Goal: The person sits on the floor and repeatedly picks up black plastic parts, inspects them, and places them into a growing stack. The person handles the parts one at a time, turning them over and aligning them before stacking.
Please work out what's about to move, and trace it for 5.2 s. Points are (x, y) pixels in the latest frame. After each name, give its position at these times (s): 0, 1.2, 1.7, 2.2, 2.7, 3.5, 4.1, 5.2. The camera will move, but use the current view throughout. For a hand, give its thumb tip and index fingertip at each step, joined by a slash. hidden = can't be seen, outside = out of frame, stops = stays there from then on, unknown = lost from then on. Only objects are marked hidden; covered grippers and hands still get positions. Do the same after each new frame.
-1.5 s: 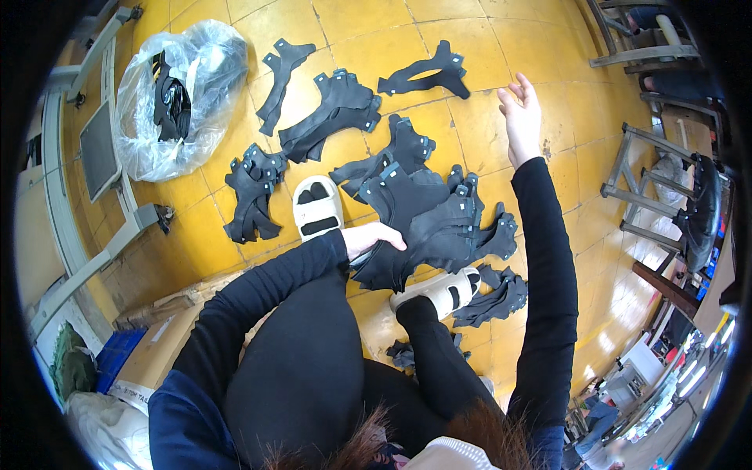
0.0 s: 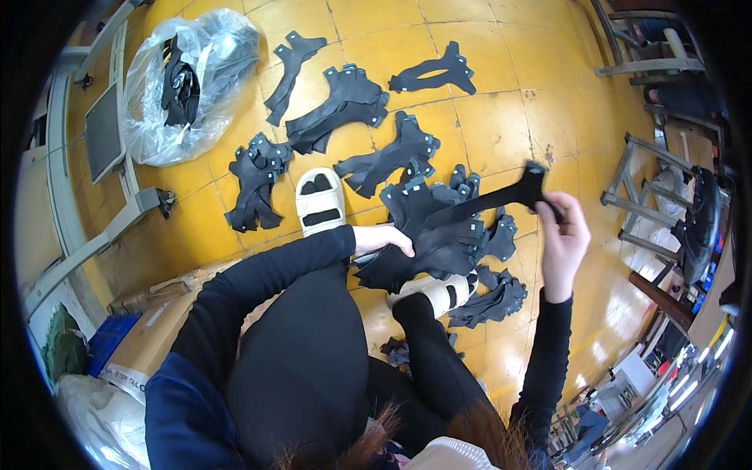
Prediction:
stack of black Y-shaped pieces: (429, 241) (430, 246) (428, 248) (423, 250) (417, 246) (402, 243) (402, 242) (392, 238)
black Y-shaped piece: (525, 192) (541, 175) (542, 178) (607, 190) (503, 277) (535, 315) (504, 296) hidden
left hand: (410, 252)/(414, 259) (410, 266)/(413, 268) (410, 270)/(415, 267) (398, 266)/(395, 264) (395, 259)/(395, 267) (381, 251)/(382, 263) (378, 251)/(380, 259) (368, 246)/(370, 255)
right hand: (542, 207)/(546, 197) (557, 196)/(560, 181) (560, 197)/(562, 187) (614, 221)/(613, 214) (520, 290)/(522, 281) (539, 330)/(545, 324) (506, 317)/(513, 308) (491, 301)/(500, 317)

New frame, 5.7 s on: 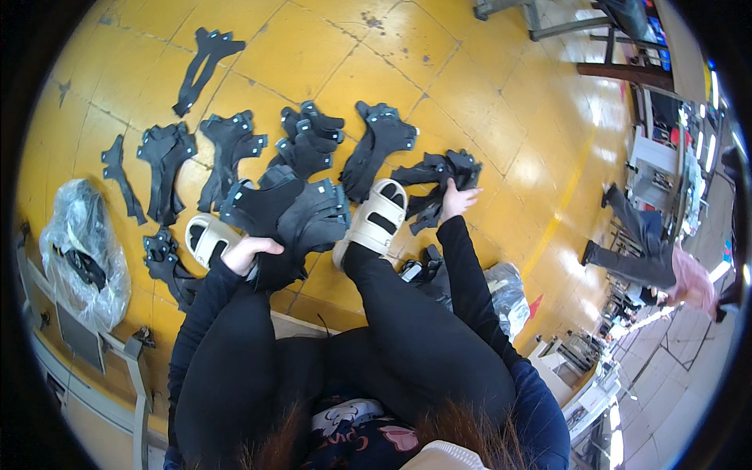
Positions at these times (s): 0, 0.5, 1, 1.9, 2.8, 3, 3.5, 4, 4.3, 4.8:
stack of black Y-shaped pieces: (286, 221) (290, 219) (292, 213) (290, 223) (304, 215) (307, 217) (299, 220) (294, 213) (294, 218) (280, 205)
pile of black Y-shaped pieces: (444, 179) (441, 180) (438, 185) (387, 197) stops
black Y-shaped pieces: hidden hidden hidden (303, 189) (430, 94) (349, 139) (318, 173) (317, 174) (320, 182) (414, 127)
left hand: (274, 246)/(284, 250) (276, 246)/(286, 249) (280, 240)/(290, 244) (300, 249)/(312, 252) (291, 241)/(305, 245) (294, 242)/(308, 243) (291, 229)/(308, 232) (285, 217)/(303, 217) (289, 226)/(305, 222) (271, 215)/(290, 218)
right hand: (449, 179)/(485, 188) (451, 184)/(456, 168) (448, 178)/(456, 175) (305, 209)/(285, 191) (451, 121)/(443, 109) (364, 170)/(359, 156) (329, 202)/(329, 188) (325, 202)/(320, 181) (327, 210)/(332, 199) (431, 151)/(443, 149)

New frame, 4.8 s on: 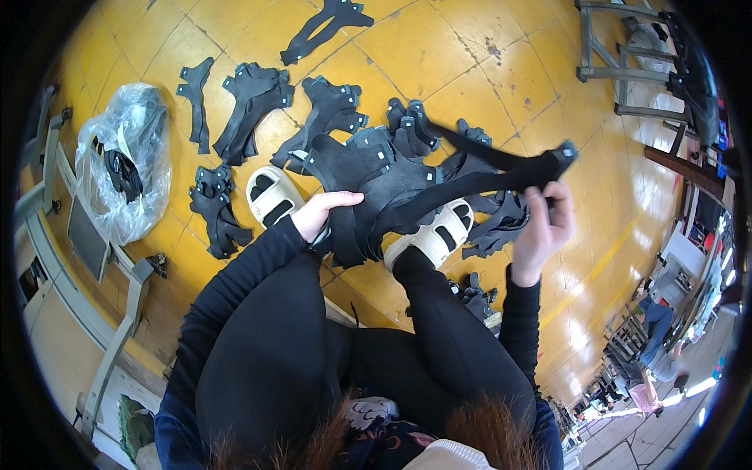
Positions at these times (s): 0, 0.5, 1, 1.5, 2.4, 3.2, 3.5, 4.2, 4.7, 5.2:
stack of black Y-shaped pieces: (367, 188) (377, 202) (391, 224) (388, 215) (385, 200) (390, 206) (392, 201) (389, 208) stops
black Y-shaped pieces: (535, 169) (557, 159) (576, 176) (526, 131) (337, 9) stops
black Y-shaped piece with white back: hidden hidden hidden hidden hidden (428, 213) (513, 171) (557, 145) (517, 144) (508, 142)
left hand: (356, 195)/(371, 204) (368, 215)/(380, 215) (379, 237)/(386, 235) (378, 231)/(384, 232) (368, 210)/(382, 210) (380, 214)/(391, 217) (376, 214)/(385, 215) (375, 228)/(385, 219) stops
right hand: (530, 192)/(540, 193) (563, 175)/(569, 175) (585, 187)/(600, 173) (540, 148)/(544, 130) (428, 125)/(418, 115) (430, 223)/(434, 215) (520, 184)/(519, 173) (565, 166)/(567, 153) (535, 160)/(543, 139) (535, 162)/(534, 140)

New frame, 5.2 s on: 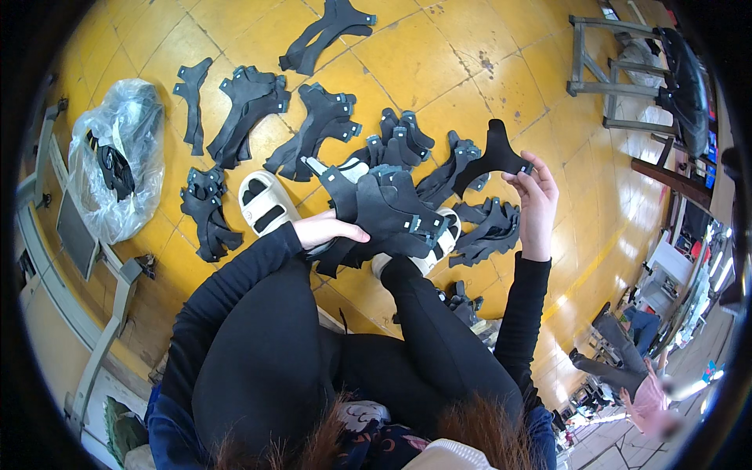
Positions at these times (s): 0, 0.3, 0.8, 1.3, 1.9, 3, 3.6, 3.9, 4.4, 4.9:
stack of black Y-shaped pieces: (378, 217) (381, 218) (382, 216) (377, 209) (363, 204) (381, 205) (382, 208) (382, 215) (378, 235) (369, 219)
black Y-shaped piece with white back: (498, 155) (478, 130) (361, 13) (365, 49) stops
black Y-shaped piece: hidden hidden hidden (383, 194) (375, 196) (490, 125) (382, 18) (368, 22) stops
small bunch of black and white Y-shaped pieces: hidden hidden hidden hidden (341, 183) (346, 182) (348, 186) (352, 193) (341, 188) (346, 146)
left hand: (366, 238)/(375, 229) (363, 238)/(372, 231) (360, 239)/(366, 231) (360, 231)/(369, 223) (363, 222)/(374, 212) (365, 214)/(375, 199) (368, 218)/(380, 206) (371, 225)/(381, 214) (380, 228)/(382, 224) (335, 166)/(361, 172)
right hand: (523, 174)/(523, 154) (505, 149)/(501, 130) (434, 30)/(442, 10) (410, 167)/(402, 154) (395, 214)/(398, 201) (511, 156)/(514, 130) (422, 34)/(430, 20) (348, 157)/(349, 141) (334, 189)/(347, 179) (350, 163)/(347, 154)

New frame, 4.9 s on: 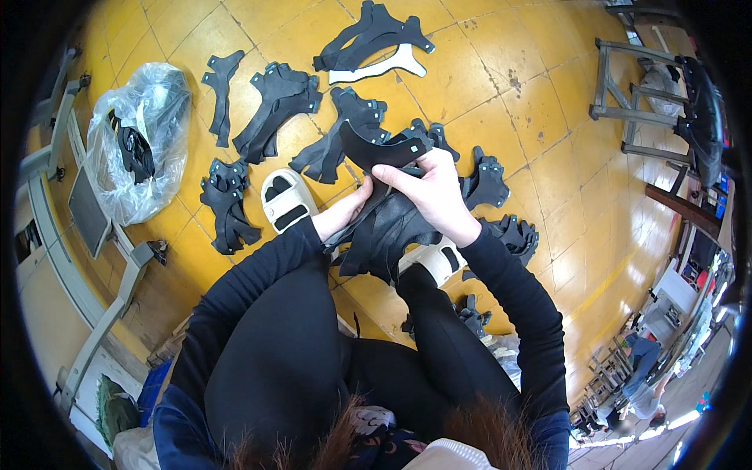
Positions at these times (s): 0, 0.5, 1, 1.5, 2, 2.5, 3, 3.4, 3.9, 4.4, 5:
stack of black Y-shaped pieces: (390, 227) (384, 230) (382, 206) (392, 165) (387, 142) (379, 139) (440, 183) (441, 170) (435, 176) (435, 182) (431, 174)
small bunch of black and white Y-shaped pieces: (378, 154) (387, 159) (383, 199) (394, 274) (438, 297) (530, 370) (533, 197) (459, 216) (528, 235) (549, 301) (375, 313)
left hand: (361, 172)/(386, 180) (372, 182)/(391, 186) (383, 201)/(394, 185) (387, 174)/(388, 161) (390, 140)/(387, 131) (371, 122)/(373, 121) (421, 178)/(437, 176) (418, 197)/(425, 169) (423, 190)/(426, 163) (424, 194)/(424, 169) (417, 180)/(425, 174)
right hand: (381, 171)/(378, 161) (396, 182)/(393, 172) (403, 219)/(399, 203) (416, 291)/(402, 272) (451, 308)/(446, 296) (533, 374)/(536, 367) (536, 217)/(530, 205) (476, 225)/(465, 209) (562, 216)/(534, 193) (528, 311)/(534, 288) (384, 348)/(393, 336)

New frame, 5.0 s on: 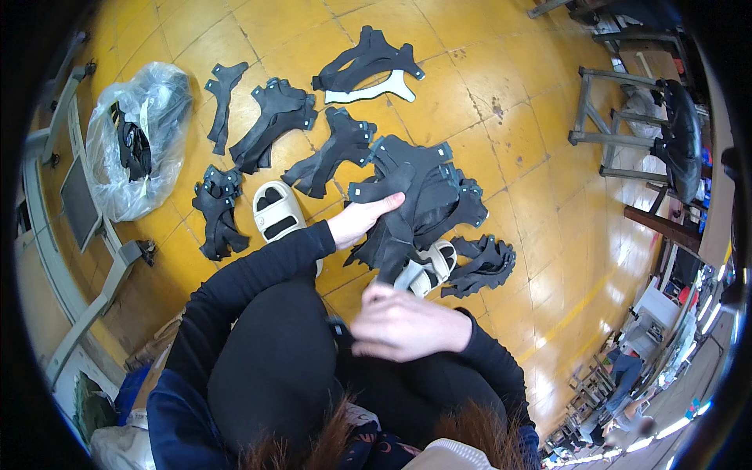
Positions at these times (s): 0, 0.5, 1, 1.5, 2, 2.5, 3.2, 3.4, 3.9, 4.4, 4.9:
stack of black Y-shaped pieces: (414, 192) (411, 186) (400, 177) (387, 167) (360, 167) (328, 193) (330, 194) (329, 193) (335, 196) (382, 224) (387, 223)
black Y-shaped piece with white back: (394, 83) (394, 83) (394, 83) (394, 83) (394, 83) (393, 87) (370, 52) stops
small bunch of black and white Y-shaped pieces: (358, 317) (402, 201) (400, 202) (396, 180) (355, 163) (325, 189) (325, 190) (324, 190) (332, 192) (380, 217) (386, 224)
left hand: (400, 196)/(408, 192) (369, 181)/(397, 193) (389, 203)/(398, 202) (389, 201)/(393, 190) (359, 186)/(363, 168) (331, 212)/(334, 189) (331, 214)/(334, 193) (330, 214)/(331, 192) (335, 216)/(340, 189) (381, 234)/(351, 258) (380, 223)/(388, 225)
right hand: (366, 350)/(376, 340) (412, 224)/(411, 197) (404, 234)/(411, 202) (389, 241)/(401, 213) (441, 198)/(435, 184) (401, 100)/(414, 94) (402, 47)/(398, 44) (355, 91)/(359, 82) (377, 121)/(369, 116) (409, 236)/(416, 215) (445, 234)/(446, 212)

